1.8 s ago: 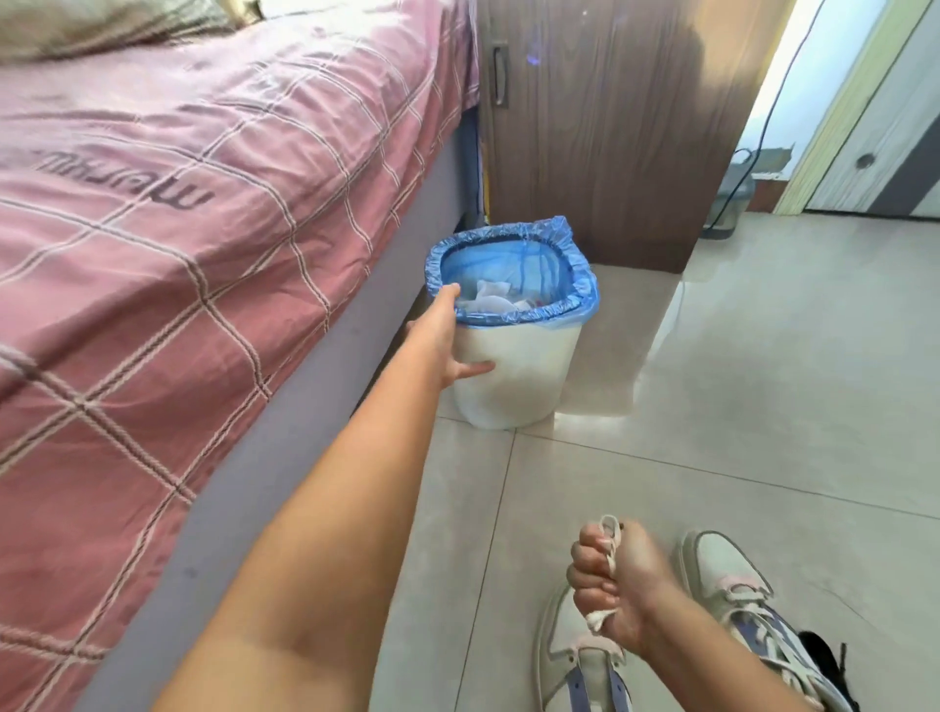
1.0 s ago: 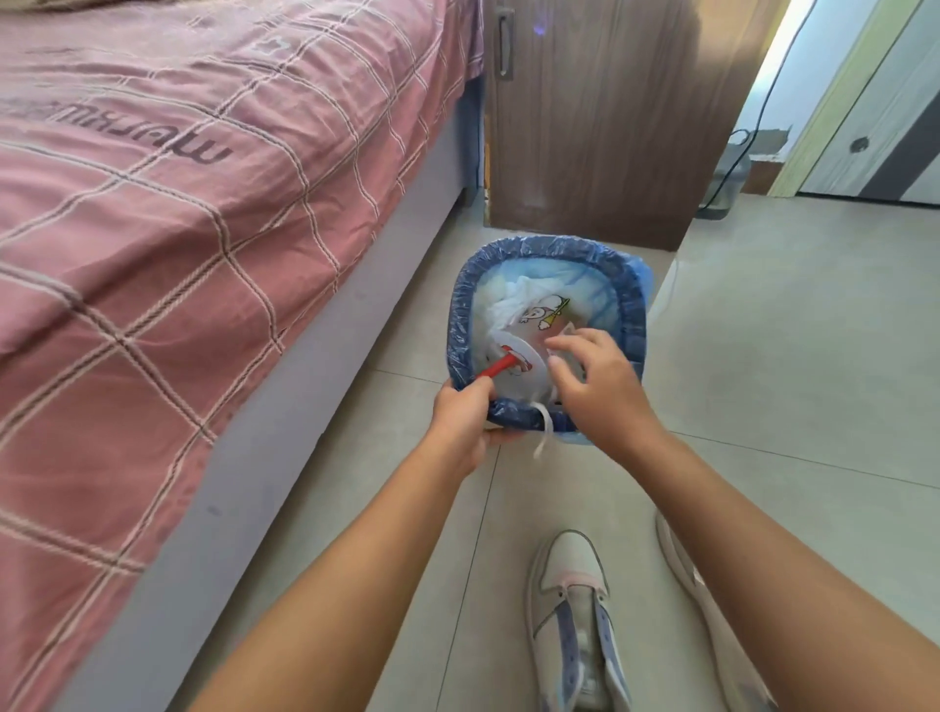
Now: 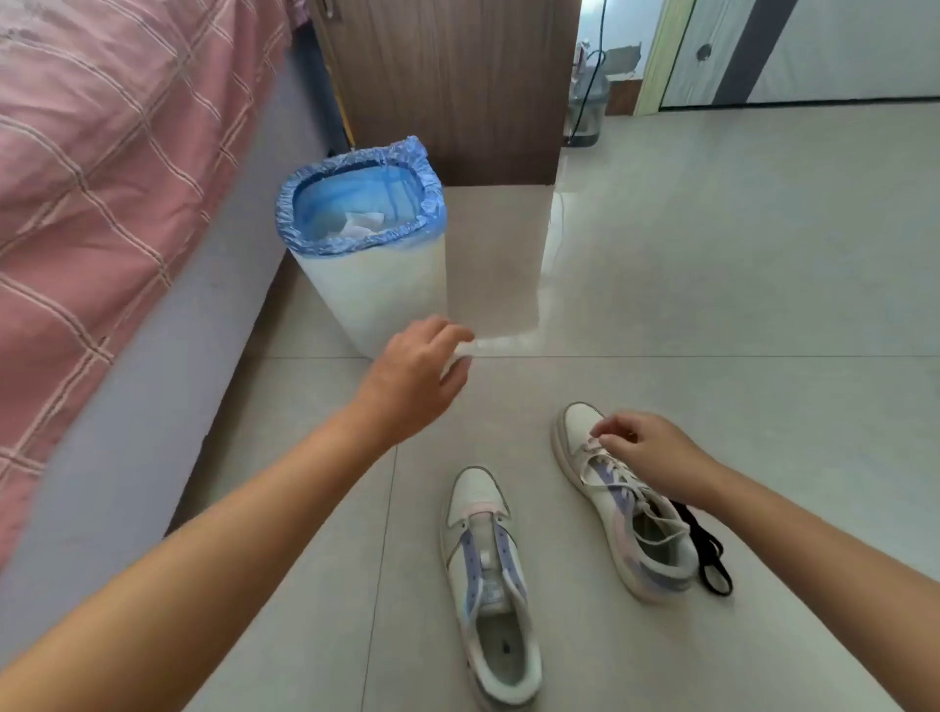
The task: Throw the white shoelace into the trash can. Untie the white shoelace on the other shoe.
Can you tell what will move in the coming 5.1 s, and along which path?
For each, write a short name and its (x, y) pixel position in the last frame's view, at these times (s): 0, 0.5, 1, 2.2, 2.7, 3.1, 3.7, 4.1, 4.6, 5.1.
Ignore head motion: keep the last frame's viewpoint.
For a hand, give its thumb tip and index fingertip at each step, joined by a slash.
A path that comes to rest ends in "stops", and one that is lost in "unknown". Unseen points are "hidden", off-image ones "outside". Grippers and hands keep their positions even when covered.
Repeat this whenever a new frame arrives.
white and purple sneaker: (491, 584) (464, 563) (445, 588) stops
white and purple sneaker: (624, 502) (594, 518) (539, 532) (548, 536) (545, 538) (549, 539) (556, 551) (564, 556) stops
white shoelace: (623, 477) (623, 477) (551, 542) (570, 513) (537, 484) (551, 504) (547, 512) (565, 538) (570, 525) (565, 524)
left hand: (473, 366)/(470, 341) (421, 607)/(451, 531) (524, 528)/(529, 499) (525, 506)/(518, 509) (483, 393)/(490, 363) (535, 535)/(539, 479) (542, 538)/(540, 534) (454, 474)/(443, 471) (570, 510)/(545, 532) (552, 533)/(540, 558)
right hand: (606, 439)/(593, 437) (613, 538)/(622, 513) (563, 529)/(563, 529) (592, 490)/(601, 430) (537, 543)/(563, 465) (552, 540)/(557, 477) (579, 544)/(564, 539) (649, 468)/(661, 456) (580, 535)/(584, 536) (581, 521)/(588, 523)

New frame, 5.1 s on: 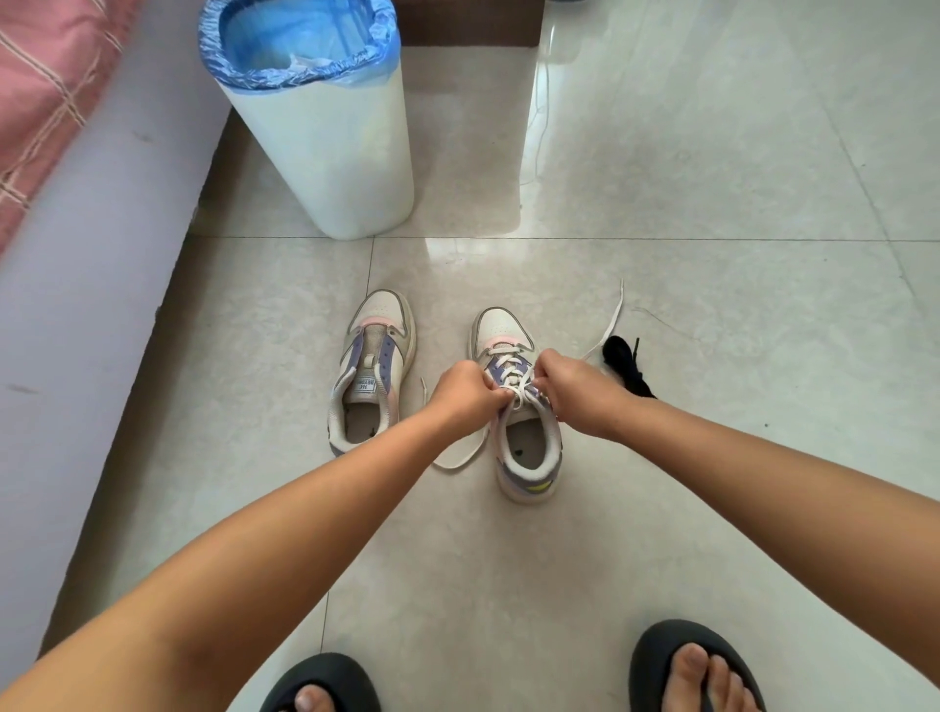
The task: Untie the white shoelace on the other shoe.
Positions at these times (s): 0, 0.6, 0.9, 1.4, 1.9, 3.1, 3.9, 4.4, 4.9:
white and purple sneaker: (517, 405) (524, 396) (524, 396) (521, 398) (517, 395) (518, 392) (517, 389) (519, 387) (532, 389)
left hand: (506, 391)/(492, 409) (521, 379)/(506, 396) (518, 379)/(507, 395) (501, 380)/(496, 386) (497, 377)/(497, 393) (494, 384)/(497, 388) (495, 379)/(490, 393) (504, 385)/(499, 402) (486, 374)/(482, 365)
right hand: (534, 380)/(541, 382) (537, 372)/(547, 380) (537, 373)/(548, 371) (541, 374)/(547, 369) (538, 368)/(553, 379) (534, 366)/(547, 371) (589, 321)/(586, 330) (541, 380)/(555, 356) (572, 373)/(559, 356)

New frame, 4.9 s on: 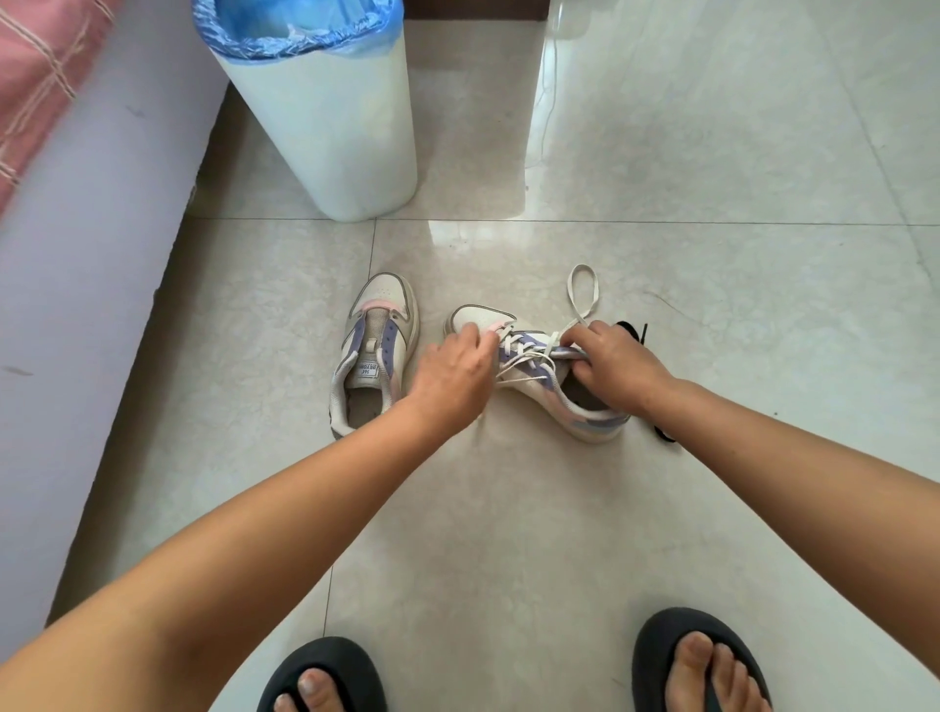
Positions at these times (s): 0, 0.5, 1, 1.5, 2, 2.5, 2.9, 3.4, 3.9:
white and purple sneaker: (538, 374) (538, 373) (545, 388) (539, 399) stops
white shoelace: (523, 354) (528, 355) (544, 369) (544, 369) (540, 387) (536, 382) (525, 379) (529, 369) (530, 371)
left hand: (490, 360)/(487, 350) (459, 424)/(465, 414) (554, 383)/(527, 362) (499, 396)/(478, 372) (532, 388)/(517, 406) (501, 384)/(498, 380) (506, 396)/(514, 403) (486, 379)/(480, 394) (462, 378)/(459, 375)
right hand: (578, 359)/(566, 342) (579, 361)/(566, 344) (551, 382)/(575, 368) (580, 396)/(602, 379) (553, 397)/(559, 399) (568, 393)/(580, 379) (537, 384)/(545, 388) (570, 366)/(581, 375) (599, 362)/(606, 368)

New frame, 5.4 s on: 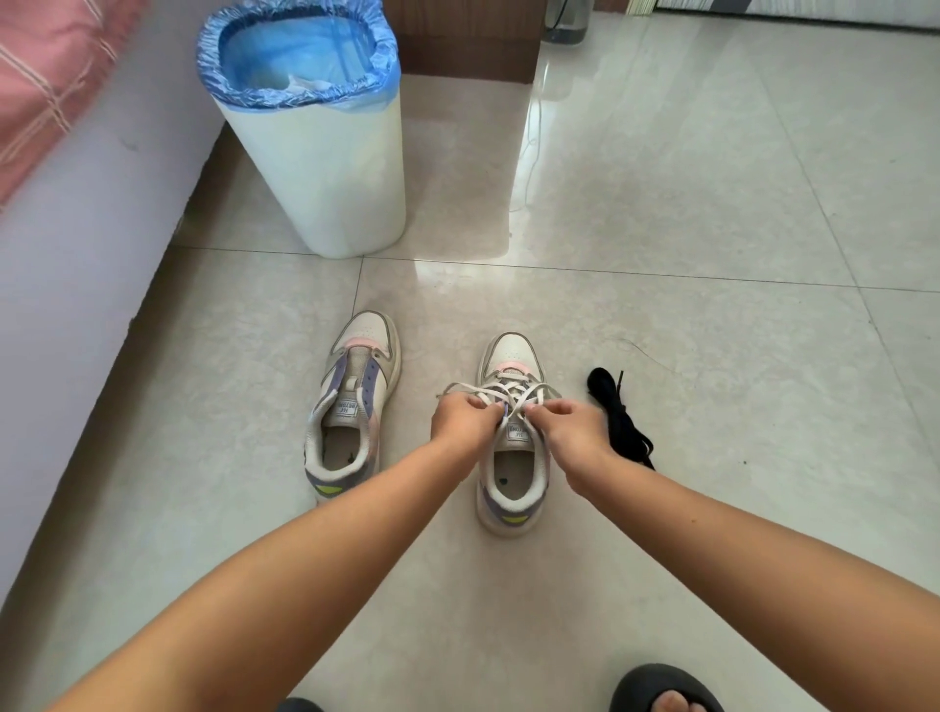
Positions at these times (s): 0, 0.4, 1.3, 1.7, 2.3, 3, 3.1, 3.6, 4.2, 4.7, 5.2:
white and purple sneaker: (513, 433) (513, 433) (475, 437) (498, 431) (501, 437) (493, 450) (493, 450) (497, 459) (499, 450) (499, 452) (479, 443)
white shoelace: (513, 399) (514, 404) (510, 400) (475, 393) (497, 395) (492, 412) (493, 411) (498, 414) (509, 412) (501, 413) (499, 407)
left hand: (503, 402)/(494, 416) (407, 382)/(407, 395) (463, 387)/(456, 392) (453, 387)/(441, 391) (495, 428)/(462, 392) (469, 437)/(487, 414) (473, 436)/(486, 418) (488, 407)/(487, 420) (490, 392)/(498, 414) (471, 386)/(478, 414) (467, 377)/(468, 409)
right hand: (521, 402)/(526, 413) (628, 386)/(631, 402) (562, 383)/(576, 386) (527, 406)/(532, 402) (515, 418)/(527, 405) (540, 454)/(522, 429) (537, 459)/(521, 433) (509, 421)/(512, 424) (529, 400)/(526, 430) (538, 387)/(532, 420) (570, 342)/(583, 383)

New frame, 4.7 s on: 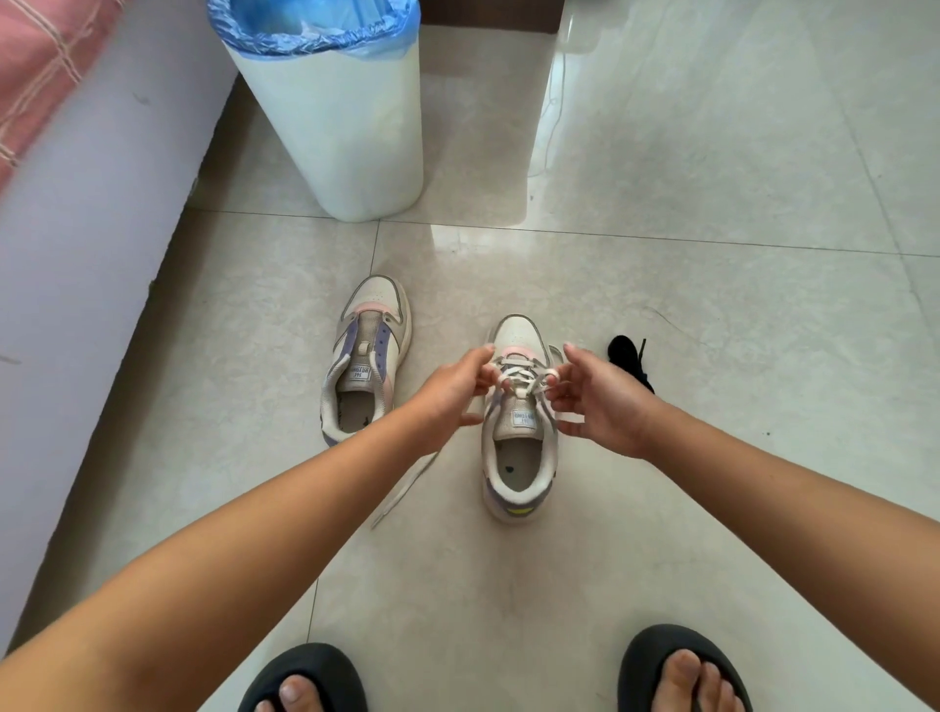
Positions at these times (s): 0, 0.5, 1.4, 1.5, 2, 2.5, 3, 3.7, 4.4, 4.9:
white and purple sneaker: (519, 418) (499, 408) (488, 387) (488, 387) (488, 387) (488, 387) (516, 379) (534, 403) (533, 408) (525, 407)
white shoelace: (521, 379) (520, 372) (510, 346) (505, 351) (506, 355) (494, 358) (506, 346) (521, 368) stops
left hand: (491, 351)/(499, 380) (488, 342)/(489, 374) (481, 321)/(494, 282) (467, 338)/(490, 255) (422, 343)/(460, 264) (448, 297)/(483, 336) (436, 278)/(465, 335) (516, 412)/(509, 478) (513, 374)/(499, 383) (505, 371)/(498, 382)
right hand: (559, 353)/(553, 386) (594, 307)/(608, 348) (593, 300)/(584, 263) (591, 321)/(619, 244) (639, 289)/(636, 259) (575, 354)/(592, 351) (537, 364)/(547, 357) (530, 370)/(566, 391) (529, 369)/(534, 375) (547, 367)/(551, 371)

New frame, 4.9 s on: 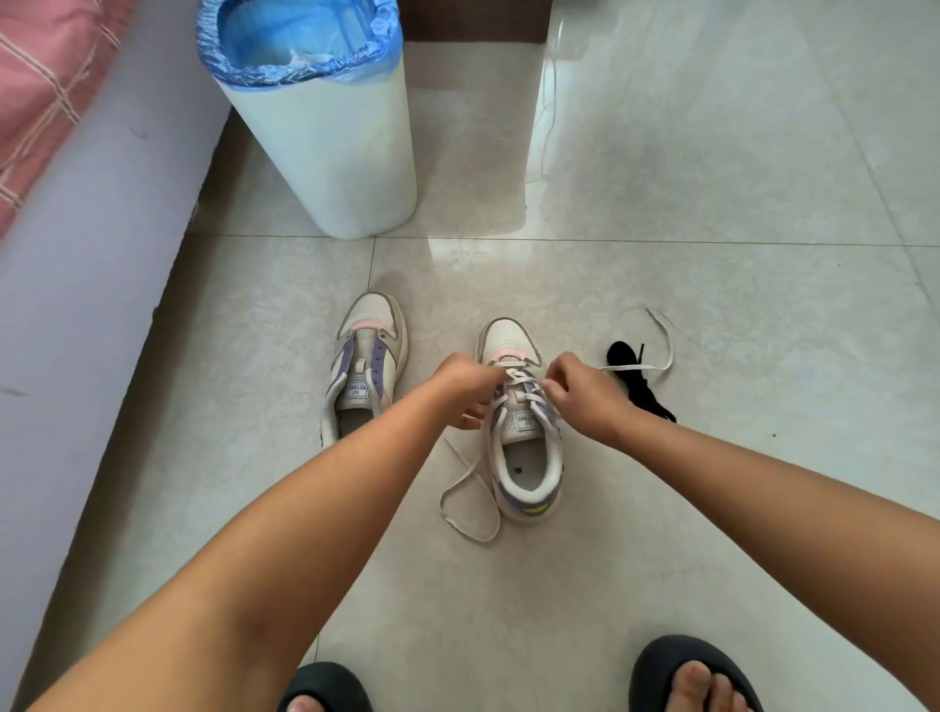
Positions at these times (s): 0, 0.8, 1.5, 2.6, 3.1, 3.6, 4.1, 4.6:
white and purple sneaker: (520, 420) (516, 415) (515, 416) (563, 400) (533, 409) (505, 417) (502, 413) (496, 413)
white shoelace: (520, 382) (515, 377) (515, 376) (546, 357) (538, 369) (541, 380) (535, 366) (537, 362)
left hand: (502, 382)/(496, 394) (480, 368)/(467, 376) (466, 350)/(474, 357) (374, 354)/(385, 341) (532, 405)/(512, 375) (477, 400)/(461, 388) (465, 398)/(452, 388) (461, 399)/(447, 394)
right hand: (544, 377)/(549, 380) (542, 378)/(537, 386) (514, 412)/(536, 380) (581, 391)/(590, 372) (545, 370)/(561, 380) (573, 385)/(573, 375) (579, 325)/(588, 351) (662, 284)/(660, 288)

